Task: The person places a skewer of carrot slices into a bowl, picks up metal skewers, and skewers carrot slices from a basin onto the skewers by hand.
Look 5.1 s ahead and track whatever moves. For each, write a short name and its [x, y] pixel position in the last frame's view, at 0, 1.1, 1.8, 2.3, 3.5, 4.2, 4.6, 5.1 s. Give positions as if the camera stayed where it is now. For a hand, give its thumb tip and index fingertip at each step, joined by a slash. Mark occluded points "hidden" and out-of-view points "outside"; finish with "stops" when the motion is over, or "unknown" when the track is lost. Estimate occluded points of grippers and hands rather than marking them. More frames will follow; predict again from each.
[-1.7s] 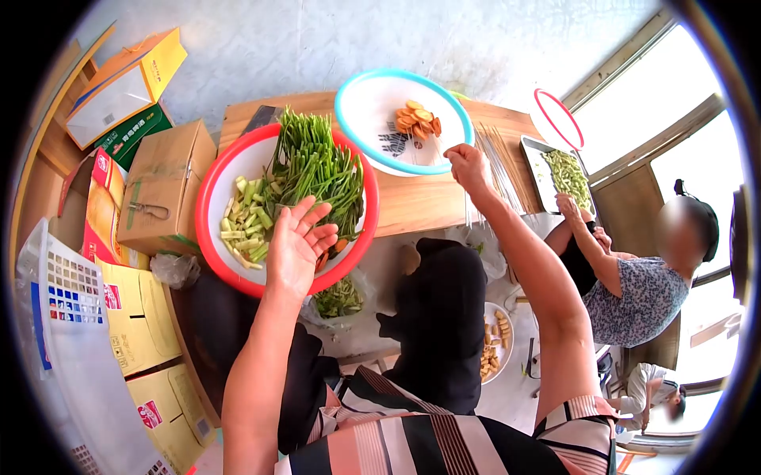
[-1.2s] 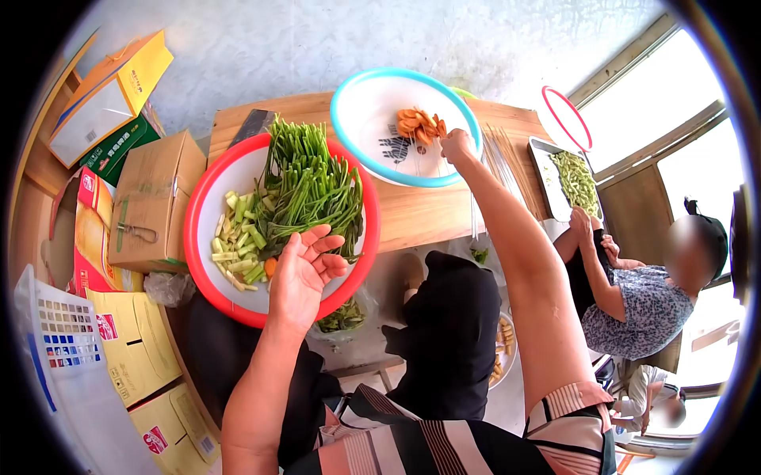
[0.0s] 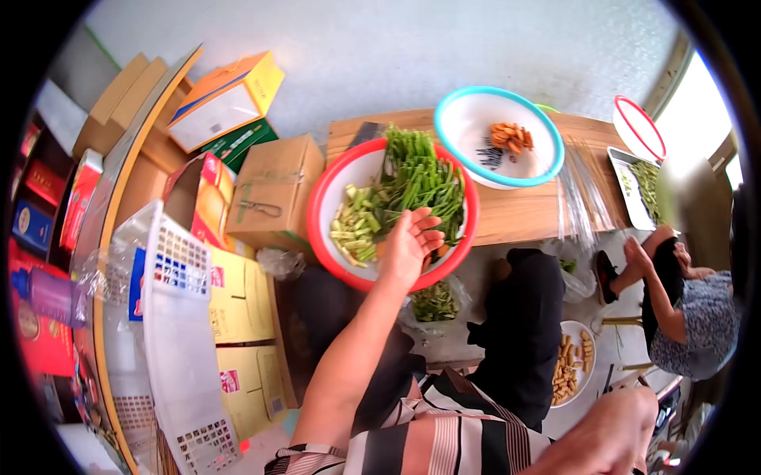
thin metal skewer: hidden hidden [568, 213] [477, 272] [481, 300] [486, 307] stops
left hand: [404, 212]/[426, 212] [412, 213]/[431, 212] [409, 215]/[428, 213] [439, 225]/[456, 223] [381, 249]/[381, 246] [401, 260]/[387, 256] [404, 254]/[393, 254] [414, 246]/[412, 246]
right hand: outside [561, 238]/[559, 241] [571, 232]/[572, 236] [485, 287]/[487, 292] [486, 239]/[472, 244] [487, 242]/[472, 249] [483, 244]/[470, 250] unknown

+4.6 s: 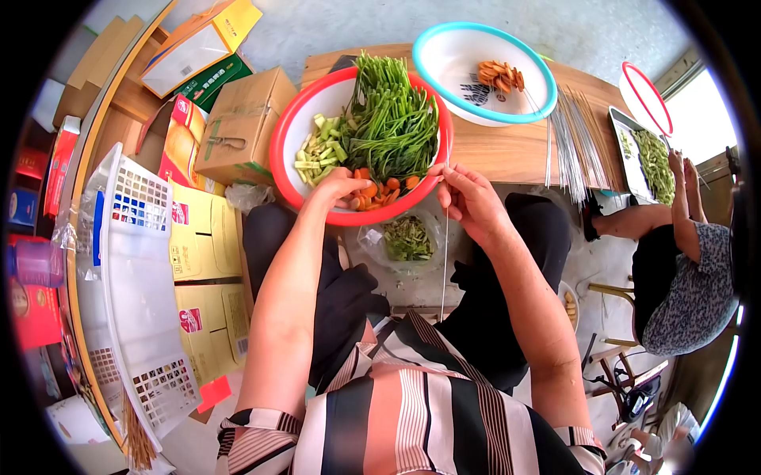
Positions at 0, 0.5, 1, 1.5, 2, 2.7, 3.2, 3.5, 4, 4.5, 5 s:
thin metal skewer: [446, 241] [449, 241] [452, 242] [436, 248] [438, 243] [434, 243] [433, 244] [431, 243] [426, 242] stops
round carrot slice: hidden [370, 182] [370, 164] [367, 152] [369, 146] [373, 148] [372, 148] [371, 148] [375, 152] [372, 149] [379, 151]
left hand: [370, 184]/[360, 184] [379, 175]/[379, 176] [369, 155]/[372, 153] [359, 142]/[372, 138] [352, 133]/[380, 131] [354, 134]/[384, 132] [353, 134]/[384, 132] [357, 136]/[384, 130] [362, 139]/[388, 131] [359, 137]/[384, 130] [365, 139]/[392, 131]

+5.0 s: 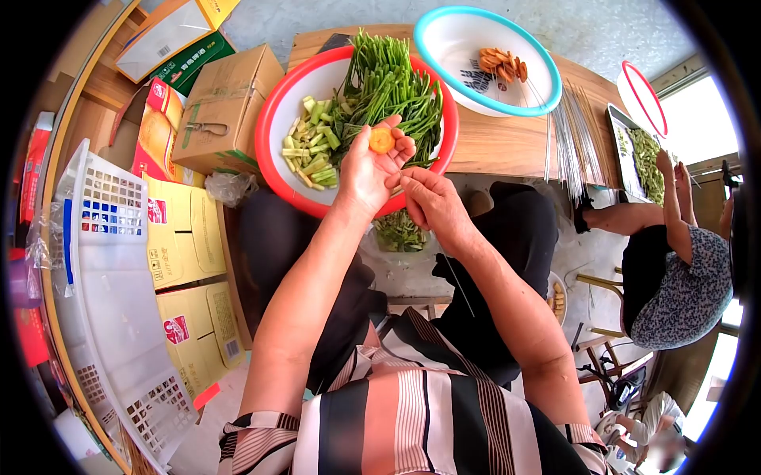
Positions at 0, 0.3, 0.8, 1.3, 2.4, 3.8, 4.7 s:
thin metal skewer: [436, 240] [436, 237] [434, 234] [434, 232] [459, 227] [435, 243] [434, 239]
round carrot slice: [382, 140] [385, 143] [390, 143] [382, 136] [428, 156] [390, 182] [393, 176]
round carrot slice: hidden hidden hidden hidden [378, 133] [352, 136] [365, 137]
left hand: [367, 126]/[397, 119] [370, 127]/[402, 124] [375, 131]/[408, 127] [363, 122]/[398, 116] [370, 119]/[379, 123] [328, 120]/[361, 126] [339, 118]/[374, 130]
right hand: [406, 178]/[390, 188] [406, 176]/[393, 186] [406, 175]/[398, 186] [406, 176]/[400, 187] [440, 177]/[427, 185] [402, 203]/[399, 211] [405, 198]/[399, 205]

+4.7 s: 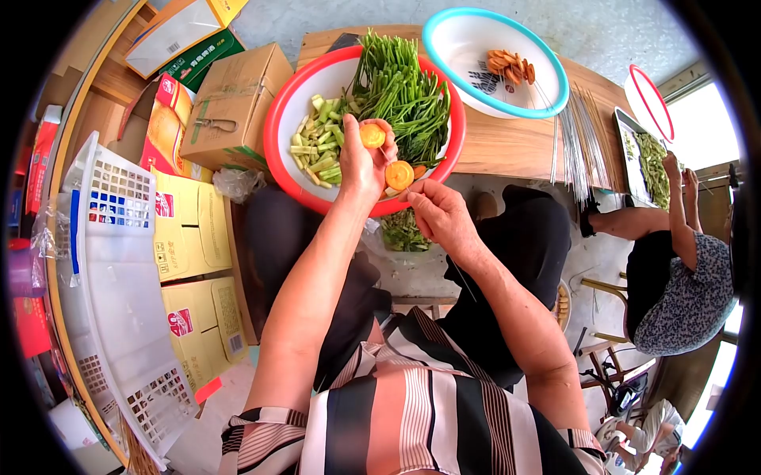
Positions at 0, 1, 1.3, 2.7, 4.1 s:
thin metal skewer: [439, 237] [444, 219] [439, 217] [435, 213] [447, 224]
round carrot slice: [400, 175] [408, 158] [397, 166] [401, 165] [414, 180]
round carrot slice: [372, 135] [391, 133] [380, 143] [389, 139] [398, 159]
left hand: [347, 116]/[382, 129] [354, 118]/[399, 119] [349, 116]/[403, 115] [374, 121]/[402, 120] [365, 133]/[365, 127]
right hand: [411, 196]/[405, 204] [416, 181]/[409, 184] [414, 189]/[416, 180] [416, 185]/[409, 189] [428, 200]/[422, 204]

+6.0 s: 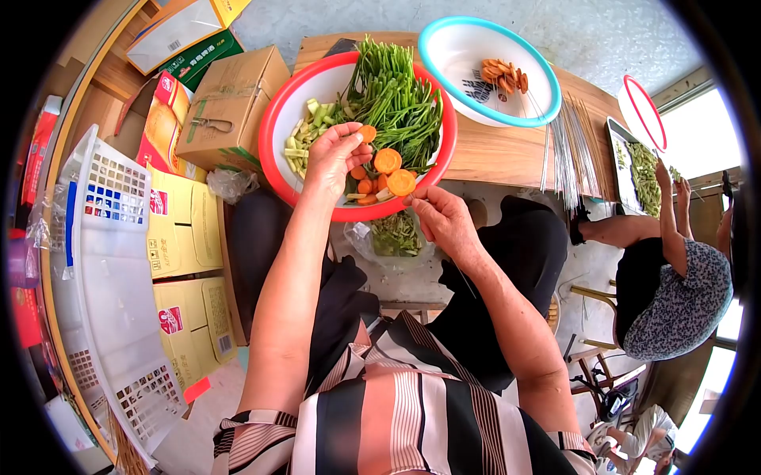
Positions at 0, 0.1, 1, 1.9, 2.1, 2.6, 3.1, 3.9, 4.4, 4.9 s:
thin metal skewer: hidden [430, 226] hidden [428, 221] [428, 219] [424, 220] [421, 215] [418, 210] [415, 207] [412, 206]
round carrot slice: hidden [402, 182] hidden [402, 177] [401, 177] [396, 177] [397, 174] [393, 173] [390, 174] [386, 170]
round carrot slice: hidden [388, 160] hidden [388, 154] [387, 154] [383, 154] [384, 150] [378, 148] [378, 149] [372, 146]
left hand: [359, 134]/[359, 127] [360, 134]/[360, 127] [362, 134]/[363, 125] [355, 123]/[376, 120] [356, 122]/[380, 118] [347, 121]/[372, 117] [353, 124]/[379, 120] [359, 122]/[378, 113] [362, 124]/[375, 118] [355, 121]/[369, 114]

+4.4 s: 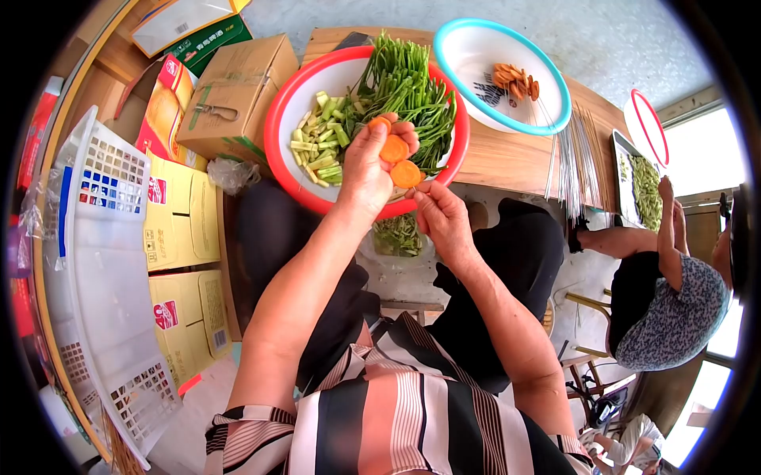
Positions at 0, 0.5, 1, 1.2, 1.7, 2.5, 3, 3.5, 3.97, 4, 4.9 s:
thin metal skewer: [427, 210] [425, 209] [405, 192] [411, 190] [540, 106] [531, 110] hidden hidden hidden hidden hidden
round carrot slice: [404, 175] [400, 171] [369, 152] [374, 147] [527, 67] [527, 83] hidden hidden hidden hidden hidden
round carrot slice: [394, 148] [388, 145] [351, 131] [355, 127] [520, 50] [524, 73] hidden hidden hidden hidden hidden
small carrot slice: [379, 126] [372, 122] [335, 114] [338, 111] [512, 36] hidden hidden hidden hidden hidden hidden
left hand: [379, 122]/[392, 117] [372, 118]/[386, 112] [323, 111]/[340, 96] [322, 108]/[334, 101] [341, 111]/[354, 100] [370, 110]/[385, 101] [352, 118]/[365, 110] [351, 113]/[372, 123] [359, 114]/[381, 126] [359, 115]/[381, 126] [353, 118]/[374, 129]
right hand: [417, 194]/[409, 198] [413, 190]/[406, 195] [414, 206]/[411, 201] [422, 201]/[422, 198] [545, 118]/[538, 118] [536, 102]/[538, 98] [600, 173]/[596, 166] [546, 200]/[545, 205] [548, 197]/[546, 201] [549, 197]/[546, 202] [558, 196]/[553, 202]

